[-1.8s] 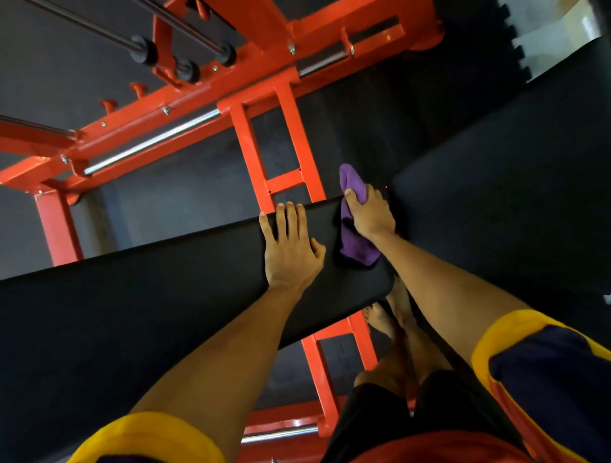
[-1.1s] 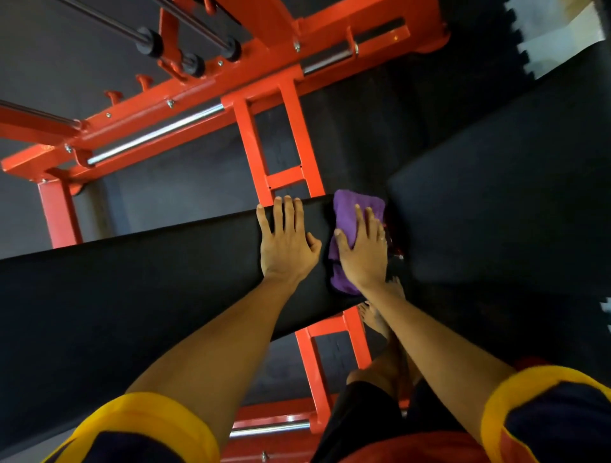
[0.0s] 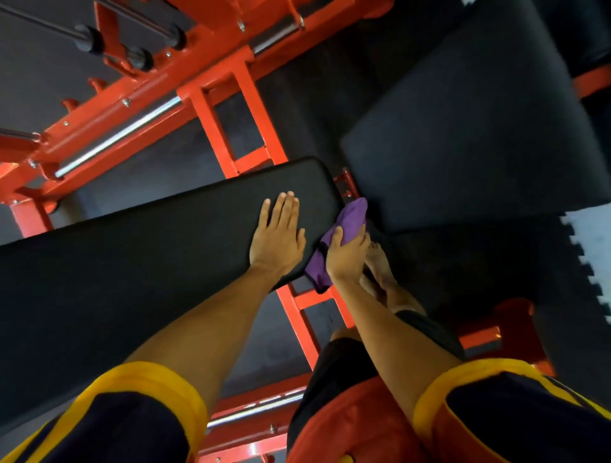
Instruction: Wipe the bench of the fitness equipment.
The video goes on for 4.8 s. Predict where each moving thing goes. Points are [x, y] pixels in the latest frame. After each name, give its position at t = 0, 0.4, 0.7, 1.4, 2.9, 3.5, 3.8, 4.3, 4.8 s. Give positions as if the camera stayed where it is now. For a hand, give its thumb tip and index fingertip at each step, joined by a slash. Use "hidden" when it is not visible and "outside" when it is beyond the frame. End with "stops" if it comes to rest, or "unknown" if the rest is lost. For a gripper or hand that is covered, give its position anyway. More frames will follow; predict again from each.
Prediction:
purple cleaning cloth: [336, 239] [335, 242] [325, 256] [359, 229] [366, 149] [427, 209] [443, 215] [523, 200] [568, 200]
left hand: [299, 229]/[290, 198] [300, 229]/[291, 198] [301, 228]/[291, 198] [305, 225]/[294, 199] [324, 181]/[306, 157] [357, 219]/[339, 209] [413, 206]/[406, 220] [506, 182]/[500, 177] [565, 188]/[521, 183]
right hand: [339, 230]/[364, 226] [343, 231]/[361, 236] [324, 245]/[350, 253] [357, 234]/[353, 192] [353, 181]/[340, 164] [414, 234]/[382, 218] [456, 225]/[430, 205] [540, 230]/[526, 160] [607, 185]/[578, 148]

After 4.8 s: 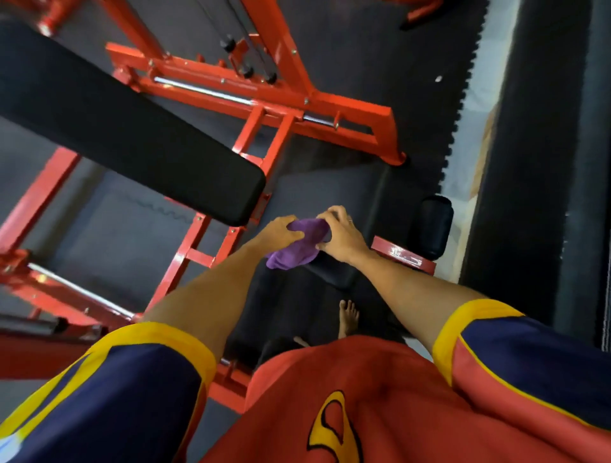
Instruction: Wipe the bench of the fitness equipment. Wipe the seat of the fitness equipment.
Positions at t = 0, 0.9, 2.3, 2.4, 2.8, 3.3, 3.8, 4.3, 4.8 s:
purple cleaning cloth: [301, 242] [219, 401] outside outside outside outside outside outside outside
left hand: [300, 232]/[295, 224] [194, 430]/[179, 422] unknown
right hand: [316, 247]/[318, 223] [230, 382]/[221, 376] outside outside unknown

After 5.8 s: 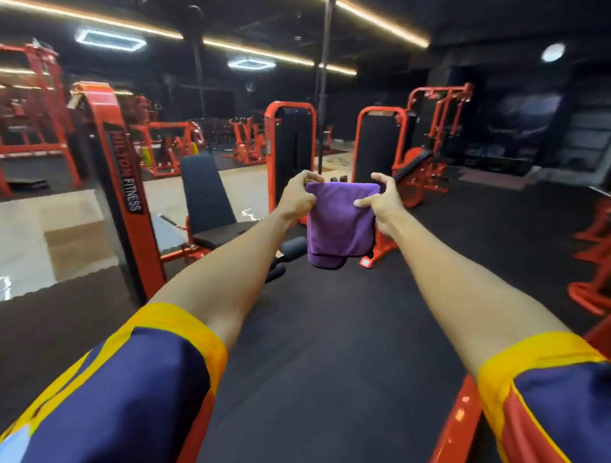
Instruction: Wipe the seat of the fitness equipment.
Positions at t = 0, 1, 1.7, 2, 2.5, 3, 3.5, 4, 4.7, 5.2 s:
purple cleaning cloth: [341, 223] [429, 176] [466, 165] [486, 166] [521, 164] [557, 166] [595, 176] outside outside outside
left hand: [306, 204]/[320, 185] [413, 160]/[419, 159] [457, 152]/[463, 150] [477, 154]/[482, 153] [513, 152]/[517, 151] [553, 156]/[555, 155] [590, 166]/[593, 166] [610, 186]/outside outside outside
right hand: [356, 210]/[372, 182] [443, 166]/[447, 163] [481, 158]/[484, 156] [500, 159]/[503, 158] [535, 157]/[539, 156] [570, 161]/[574, 161] [609, 171]/outside outside outside outside

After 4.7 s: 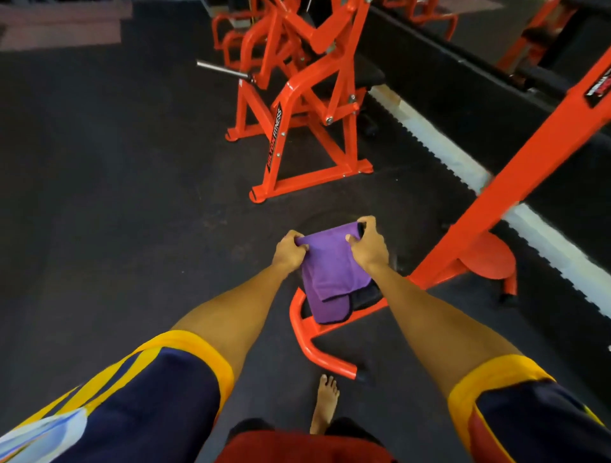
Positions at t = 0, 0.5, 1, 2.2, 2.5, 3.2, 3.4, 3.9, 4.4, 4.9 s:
purple cleaning cloth: [333, 269] [332, 271] [324, 255] [330, 229] [321, 234] [341, 226] [345, 228] [361, 232] [364, 238] [372, 246]
round black swivel seat: [358, 260] [358, 260] [346, 264] [345, 264] [344, 269] [346, 264] [345, 263] [343, 266] stops
left hand: [304, 249]/[302, 243] [296, 233]/[296, 232] [292, 240]/[296, 237] [297, 234]/[297, 233] [300, 226]/[301, 228] [301, 230]/[296, 228] [300, 233]/[294, 231] [329, 223]/[326, 211] [333, 231]/[336, 215] [340, 224]/[339, 209]
right hand: [350, 238]/[359, 224] [306, 266]/[314, 241] [308, 250]/[303, 234] [323, 211]/[328, 211] [301, 217]/[310, 216] [340, 205]/[348, 211] [343, 204]/[349, 211] [367, 211]/[371, 218] [362, 219]/[368, 215] [357, 236]/[367, 221]

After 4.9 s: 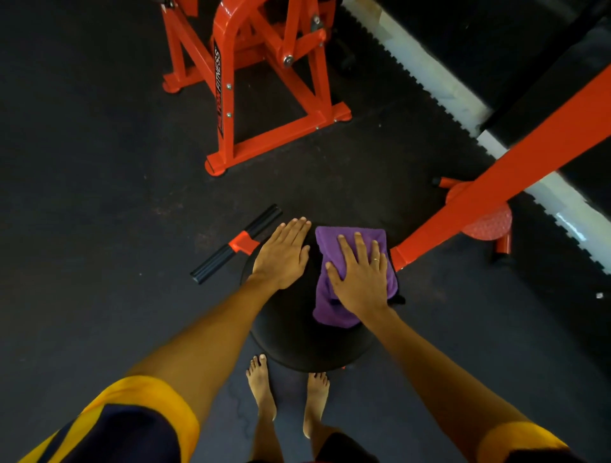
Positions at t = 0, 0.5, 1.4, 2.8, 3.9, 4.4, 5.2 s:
purple cleaning cloth: [351, 275] [337, 259] [339, 261] [353, 269] [351, 311] [268, 323] [250, 110]
round black swivel seat: [315, 299] [313, 298] [310, 293] [312, 292] [314, 284] [335, 286] [335, 286]
left hand: [306, 246]/[304, 221] [305, 245]/[303, 222] [283, 258]/[276, 242] [308, 249]/[304, 223] [291, 296]/[289, 269] [256, 284]/[249, 282] [251, 83]/[254, 67]
right hand: [330, 264]/[344, 237] [332, 240]/[342, 224] [322, 257]/[329, 232] [355, 246]/[374, 243] [361, 298]/[386, 280] [240, 322]/[263, 294] [260, 100]/[280, 97]

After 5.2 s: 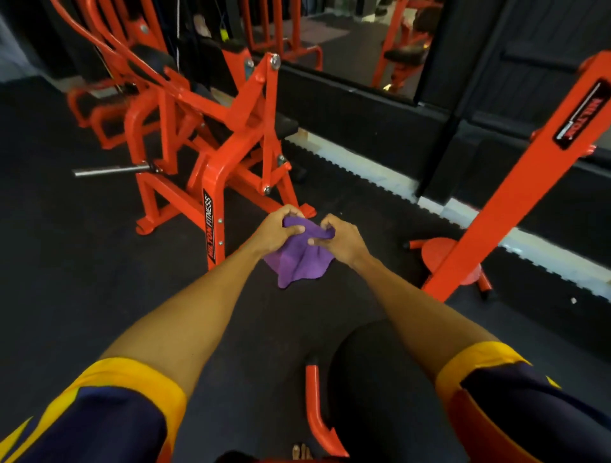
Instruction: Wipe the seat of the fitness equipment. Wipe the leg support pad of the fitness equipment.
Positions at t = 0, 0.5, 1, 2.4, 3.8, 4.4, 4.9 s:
purple cleaning cloth: [302, 251] [301, 156] [316, 118] [338, 100] [300, 145] [291, 164] [291, 166]
left hand: [299, 231]/[301, 221] [292, 143]/[294, 133] [310, 100]/[311, 95] [332, 90]/[330, 91] [299, 153]/[298, 156] [286, 165]/[281, 171] [288, 163]/[281, 169]
right hand: [309, 242]/[322, 235] [314, 150]/[320, 139] [331, 109]/[334, 103] [344, 92]/[346, 93] [303, 145]/[301, 146] [289, 161]/[287, 162] [287, 160]/[287, 167]

